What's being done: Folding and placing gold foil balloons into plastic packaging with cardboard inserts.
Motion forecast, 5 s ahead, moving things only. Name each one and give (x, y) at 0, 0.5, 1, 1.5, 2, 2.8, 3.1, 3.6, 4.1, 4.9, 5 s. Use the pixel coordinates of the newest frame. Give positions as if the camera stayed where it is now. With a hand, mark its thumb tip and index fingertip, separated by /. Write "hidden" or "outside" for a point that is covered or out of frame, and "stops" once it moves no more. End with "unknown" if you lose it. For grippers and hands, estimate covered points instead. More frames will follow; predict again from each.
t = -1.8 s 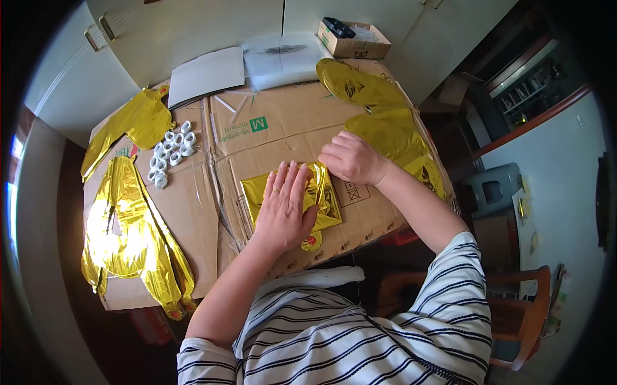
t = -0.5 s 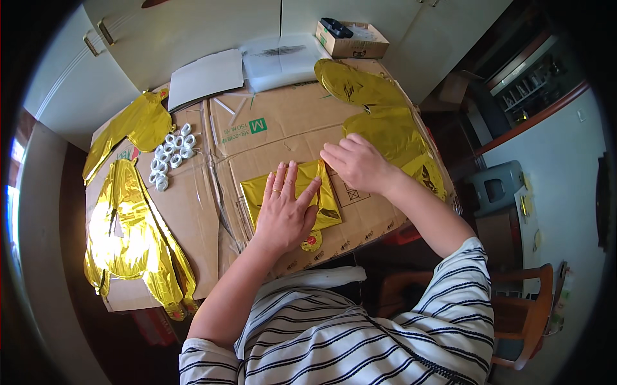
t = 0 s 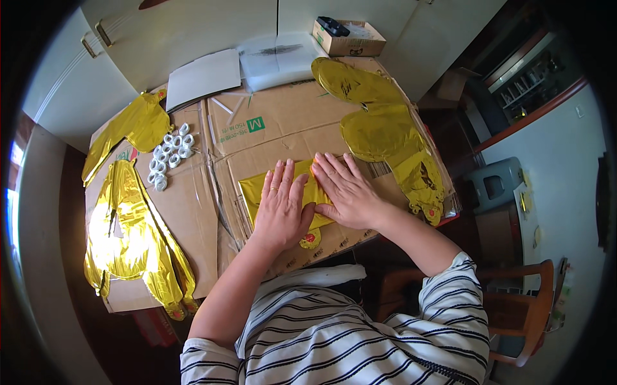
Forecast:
left hand: (307, 204)/(303, 173) (309, 201)/(299, 161) (266, 196)/(264, 159) (232, 208)/(238, 188) (243, 214)/(244, 190) (240, 216)/(241, 187) (234, 188)/(236, 177) (240, 183)/(242, 177) stops
right hand: (316, 208)/(318, 164) (303, 199)/(307, 154) (292, 207)/(297, 167) unknown

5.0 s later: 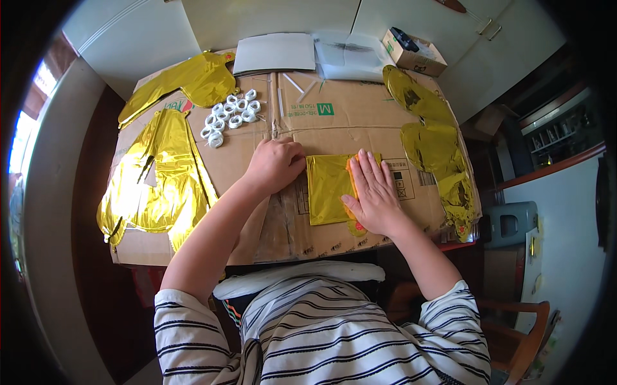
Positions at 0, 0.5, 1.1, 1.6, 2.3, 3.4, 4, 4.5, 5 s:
left hand: (299, 161)/(297, 157) (300, 162)/(303, 155) (301, 162)/(299, 158) (299, 163)/(298, 159) (297, 160)/(296, 156) (300, 159)/(294, 156) (297, 164)/(296, 148) (293, 186)/(301, 169) (294, 193)/(303, 170)

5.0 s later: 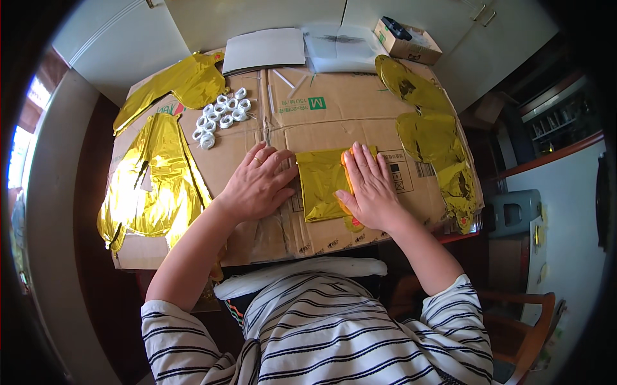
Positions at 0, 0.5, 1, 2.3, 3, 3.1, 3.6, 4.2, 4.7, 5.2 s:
left hand: (288, 190)/(296, 167) (284, 157)/(288, 148) (292, 158)/(299, 150) (298, 154)/(292, 151) (300, 156)/(299, 153) (303, 158)/(301, 162) (303, 164)/(297, 169) (299, 159)/(298, 168) (307, 161)/(294, 170) (301, 158)/(289, 167)

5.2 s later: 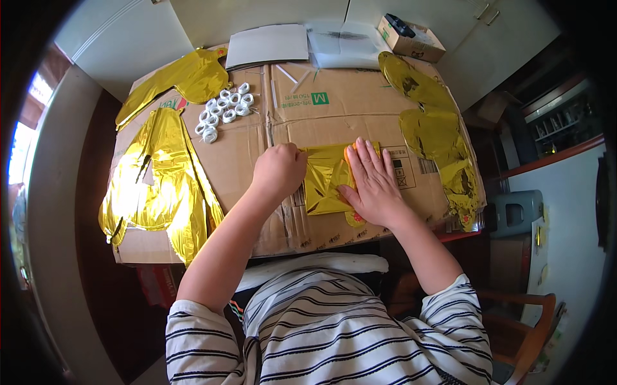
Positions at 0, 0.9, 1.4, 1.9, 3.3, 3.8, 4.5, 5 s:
left hand: (304, 153)/(291, 162) (331, 191)/(318, 148) (332, 191)/(320, 148) (322, 197)/(307, 164) (344, 194)/(332, 149) (295, 152)/(286, 120) (345, 190)/(329, 147) (345, 188)/(326, 144)

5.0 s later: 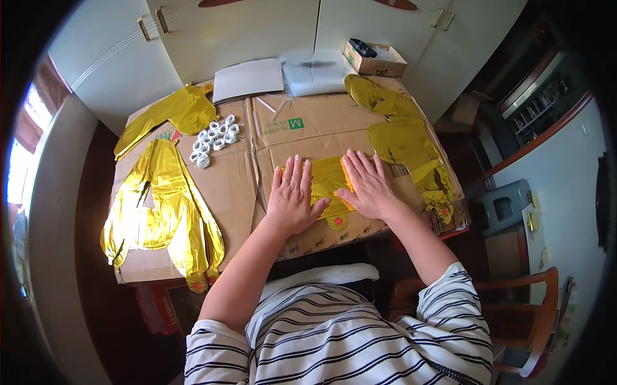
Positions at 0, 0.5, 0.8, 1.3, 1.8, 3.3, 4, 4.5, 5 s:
white ribbon roll: (202, 161) (202, 161) (202, 161) (218, 164) (226, 162) (236, 157) (237, 161) (218, 135) (220, 104)
white ribbon roll: hidden hidden (203, 166) (219, 168) (227, 166) (234, 163) (229, 166) (223, 145) (214, 167)
left hand: (325, 199)/(304, 162) (328, 194)/(308, 159) (326, 199)/(315, 169) (327, 200)/(322, 166) (321, 202)/(315, 172) stops

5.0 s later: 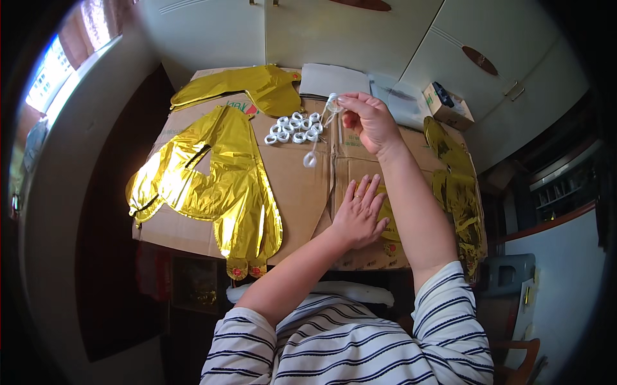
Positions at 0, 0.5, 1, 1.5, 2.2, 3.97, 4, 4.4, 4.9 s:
white ribbon roll: (334, 102) (340, 139) (357, 137) (370, 145) (352, 159) stops
white ribbon roll: (309, 161) (321, 182) (319, 182) (318, 183) (312, 182) (319, 192) stops
left hand: (386, 218)/(380, 192) (371, 203)/(372, 198) (311, 162)/(310, 158) (293, 182)/(296, 159) (296, 188)/(300, 171) (313, 188)/(325, 192) (313, 189)/(325, 193) (316, 194)/(322, 194) (314, 192)/(315, 189)
right hand: (342, 95)/(338, 97) (342, 134)/(340, 136) (356, 133)/(353, 135) (371, 140)/(369, 143) (324, 190)/(323, 186) (322, 189)/(318, 183) (322, 189)/(318, 185) (321, 191)/(320, 190) (330, 192)/(327, 178)

